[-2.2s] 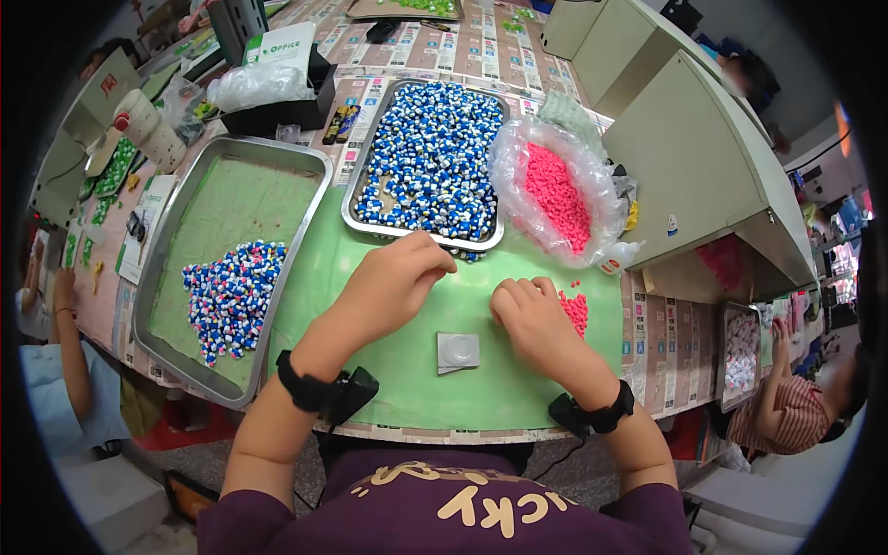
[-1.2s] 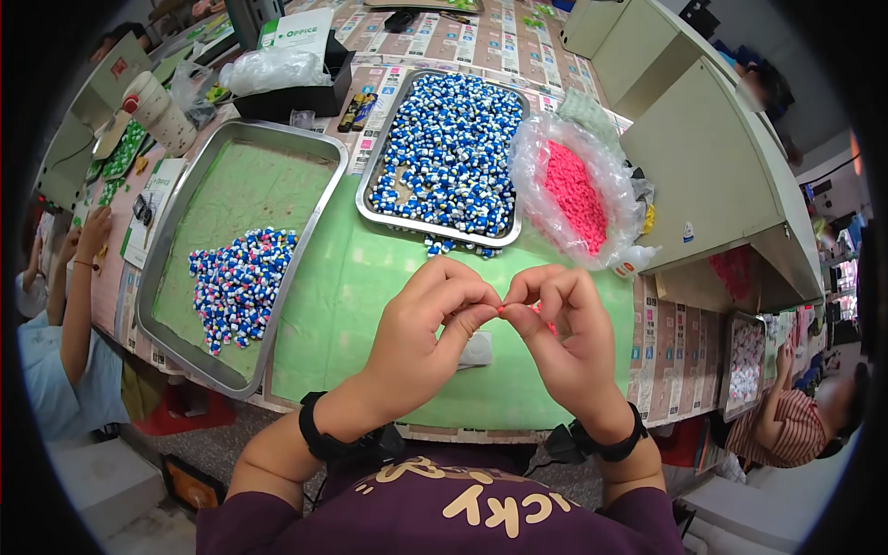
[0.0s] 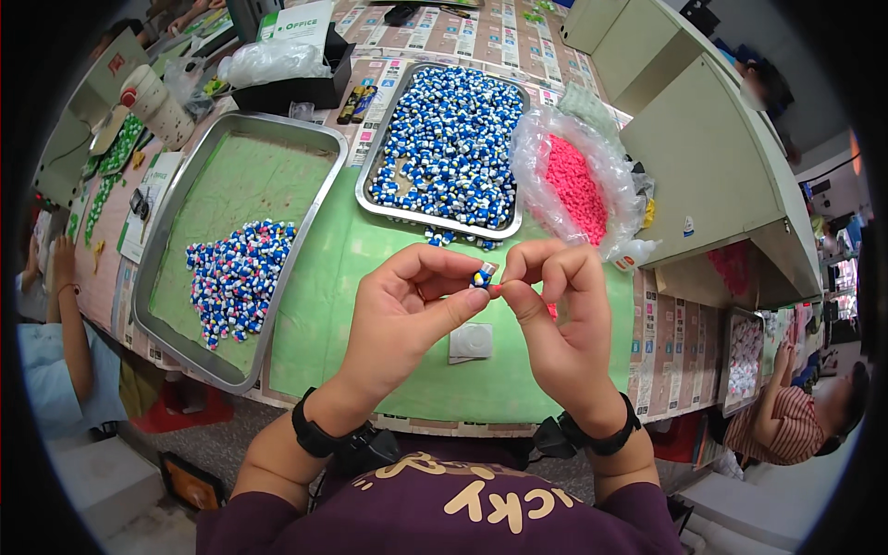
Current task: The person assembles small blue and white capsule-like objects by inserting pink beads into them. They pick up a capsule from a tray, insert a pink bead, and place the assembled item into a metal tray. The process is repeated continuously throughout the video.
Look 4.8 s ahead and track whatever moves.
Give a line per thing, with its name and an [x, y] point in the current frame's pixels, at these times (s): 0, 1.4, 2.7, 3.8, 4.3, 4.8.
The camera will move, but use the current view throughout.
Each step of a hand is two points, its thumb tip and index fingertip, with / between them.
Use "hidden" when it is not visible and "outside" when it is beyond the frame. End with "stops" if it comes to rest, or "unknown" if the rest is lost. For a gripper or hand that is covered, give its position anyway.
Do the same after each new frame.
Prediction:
blue and white capsule figure: hidden hidden hidden [429, 273] [477, 273] [404, 275]
small pink bead: hidden hidden hidden [490, 319] [484, 282] hidden
left hand: [479, 297]/[474, 265] [404, 260]/[399, 241] [511, 316]/[516, 323] [421, 284]/[432, 256] [465, 290]/[464, 260] [396, 288]/[384, 272]
right hand: [508, 284]/[540, 288] [527, 303]/[524, 303] [519, 323]/[549, 323] [507, 322]/[519, 318] [492, 288]/[531, 291] [533, 275]/[572, 267]

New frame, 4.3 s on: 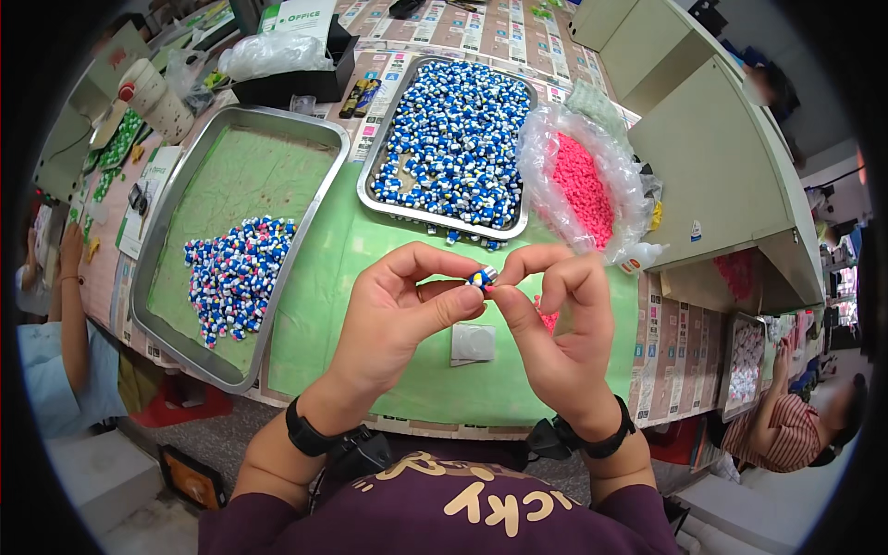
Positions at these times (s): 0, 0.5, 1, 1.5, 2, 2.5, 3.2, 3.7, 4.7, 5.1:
blue and white capsule figure: [483, 277] [407, 278] [205, 267] hidden hidden hidden hidden hidden hidden hidden
blue and white capsule figure: hidden hidden hidden hidden hidden hidden hidden hidden [401, 265] [418, 290]
left hand: [470, 295]/[469, 263] [399, 291]/[387, 275] [217, 262]/[206, 256] [451, 256]/[447, 241] [463, 251]/[455, 238] [487, 216]/[479, 186] [453, 273]/[450, 254] [467, 287]/[476, 278] [409, 272]/[432, 245] [417, 298]/[438, 272]
right hand: [498, 293]/[538, 298] [540, 280]/[580, 272] [546, 294]/[549, 293] [527, 307]/[521, 305] [521, 320]/[521, 312] [522, 317]/[523, 308] [520, 314]/[521, 305] [516, 304]/[529, 300] [525, 330]/[521, 329] [513, 338]/[504, 339]

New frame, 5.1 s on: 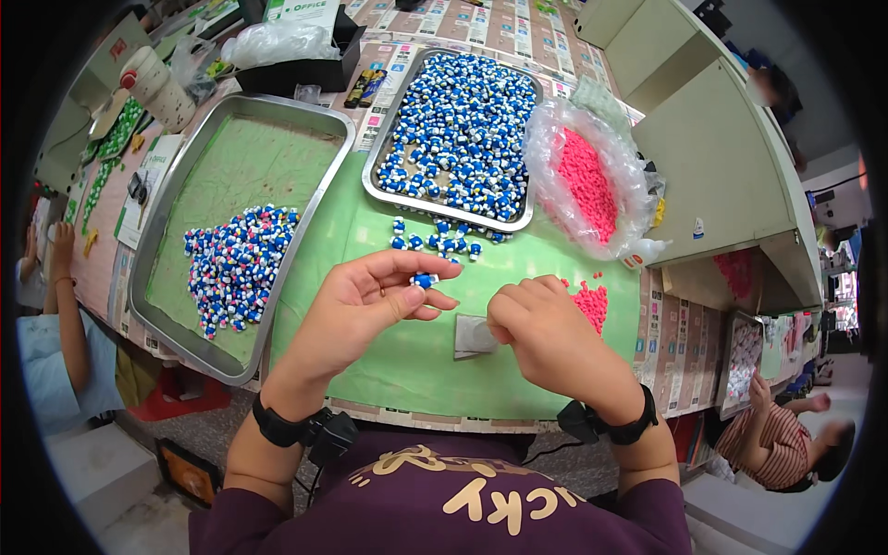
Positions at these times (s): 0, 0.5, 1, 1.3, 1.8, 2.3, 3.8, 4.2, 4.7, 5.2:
blue and white capsule figure: [423, 280] [471, 282] [489, 277] [491, 285] [226, 246] hidden hidden hidden hidden hidden
blue and white capsule figure: hidden hidden hidden hidden [382, 301] [382, 301] hidden [449, 286] [452, 287] [484, 282]
small pink bead: hidden [514, 303] [496, 286] hidden hidden hidden hidden hidden hidden hidden
small pink bead: hidden hidden hidden hidden hidden hidden [498, 310] [495, 314] [492, 319] [490, 291]
left hand: [423, 288]/[444, 263] [463, 293]/[478, 265] [475, 292]/[482, 265] [485, 304]/[488, 278] [221, 256]/[213, 243] [295, 273]/[291, 255] [485, 311]/[489, 302] [450, 301]/[461, 273] [441, 290]/[458, 275] [475, 294]/[479, 272]
right hand: [517, 331]/[508, 331] [521, 309]/[551, 316] [503, 291]/[537, 312] [497, 298]/[534, 312] [575, 284]/[582, 282] [548, 287]/[548, 286] [509, 311]/[538, 304] [514, 323]/[519, 319] [511, 321]/[521, 320] [498, 297]/[529, 303]

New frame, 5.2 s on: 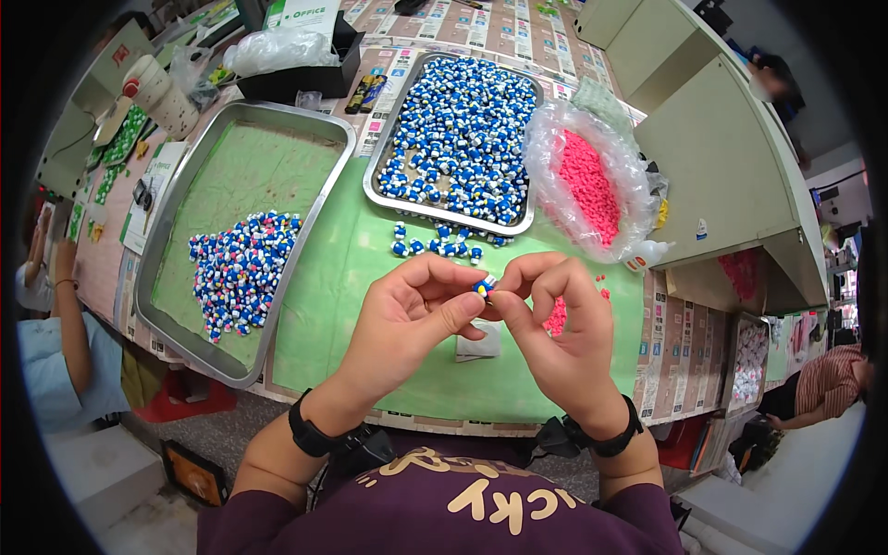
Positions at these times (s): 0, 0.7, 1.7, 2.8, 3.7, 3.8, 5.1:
blue and white capsule figure: [484, 286] [280, 264] hidden hidden hidden hidden hidden
blue and white capsule figure: [425, 293] [425, 293] hidden hidden [423, 281] [426, 281] [234, 260]
left hand: [475, 298]/[480, 276] [273, 272]/[271, 262] [415, 305]/[414, 290] [465, 301]/[472, 297] [416, 292]/[425, 257] [418, 293]/[428, 259] [235, 270]/[225, 263]
right hand: [498, 301]/[529, 307] [611, 274]/[621, 273] [541, 277]/[545, 273] [485, 324]/[498, 318] [520, 335]/[513, 336] [521, 335]/[516, 335] [570, 302]/[579, 299]

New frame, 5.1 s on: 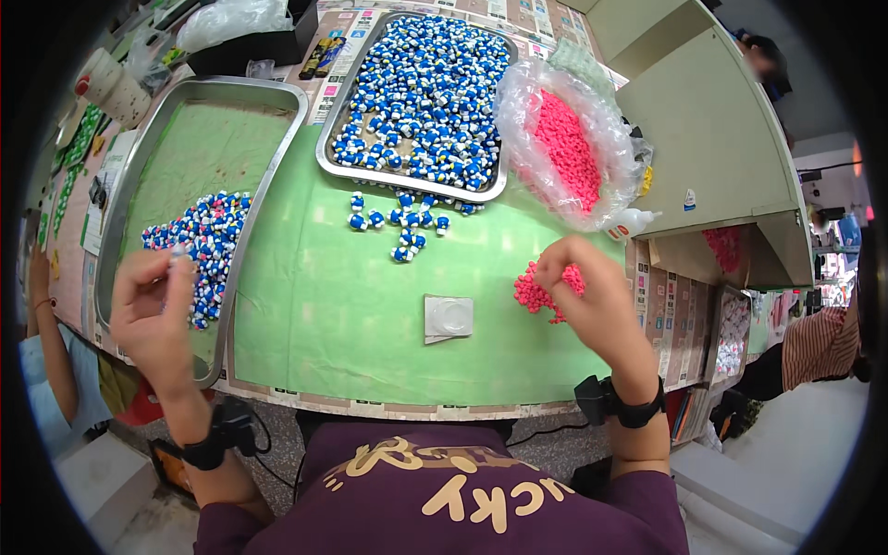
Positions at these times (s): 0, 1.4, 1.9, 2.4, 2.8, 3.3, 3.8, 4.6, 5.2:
blue and white capsule figure: [401, 254] [399, 250] [398, 258] [409, 259] [410, 263] [412, 269] [414, 275] [455, 274] [163, 267]
small pink bead: hidden hidden hidden hidden [466, 309] [468, 307] [465, 299] [461, 283] hidden
left hand: [183, 264]/[171, 258] [402, 262]/[414, 239] [400, 275]/[415, 243] [411, 275]/[425, 248] [459, 302]/[468, 296] [459, 303]/[464, 300] [411, 290]/[419, 259] [451, 299]/[440, 275] [171, 266]/[158, 265]
right hand: [547, 275]/[558, 273] [517, 292]/[512, 287] [514, 293]/[507, 292] [508, 291]/[505, 291] [484, 316]/[501, 319] [480, 316]/[498, 319] [483, 313]/[484, 315] [465, 290]/[515, 305] [537, 278]/[544, 273]

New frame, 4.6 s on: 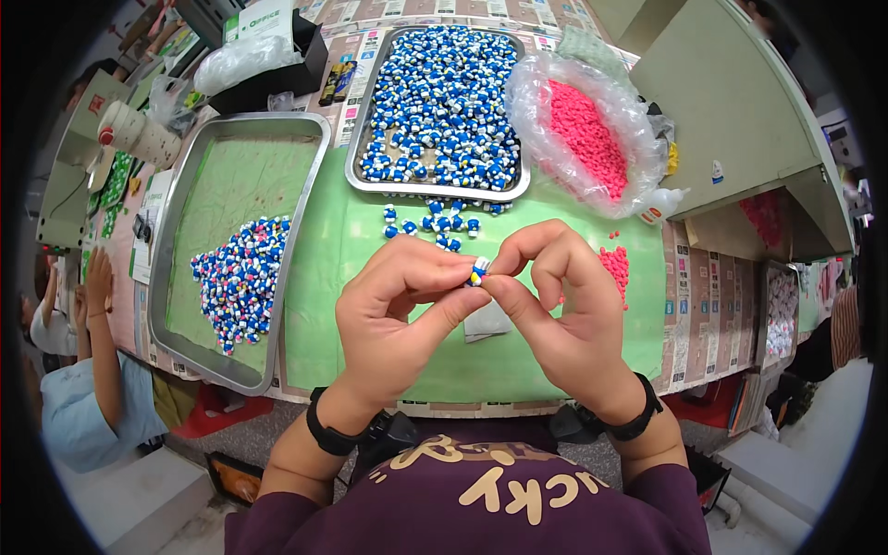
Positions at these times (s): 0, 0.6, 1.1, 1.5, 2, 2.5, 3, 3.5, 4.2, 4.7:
blue and white capsule figure: [476, 272] [212, 290] hidden hidden hidden hidden hidden hidden hidden hidden
blue and white capsule figure: [448, 241] [448, 241] [448, 241] hidden hidden hidden [418, 276] [450, 267] [493, 260] [251, 263]
small pink bead: hidden hidden hidden hidden [495, 296] [498, 306] [497, 297] [496, 288] [500, 265] hidden
left hand: [478, 297]/[464, 275] [219, 289]/[207, 289] [410, 260]/[410, 243] [448, 257]/[456, 242] [487, 301]/[502, 292] [484, 309]/[498, 305] [424, 285]/[435, 260] [438, 281]/[444, 244] [487, 287]/[487, 263] [258, 271]/[243, 272]
right hand: [489, 286]/[538, 297] [572, 270]/[578, 264] [555, 273]/[558, 272] [551, 284]/[554, 272] [508, 302]/[531, 302] [510, 309]/[539, 311] [520, 307]/[521, 301] [511, 284]/[543, 281] [503, 271]/[545, 270] [586, 237]/[603, 232]

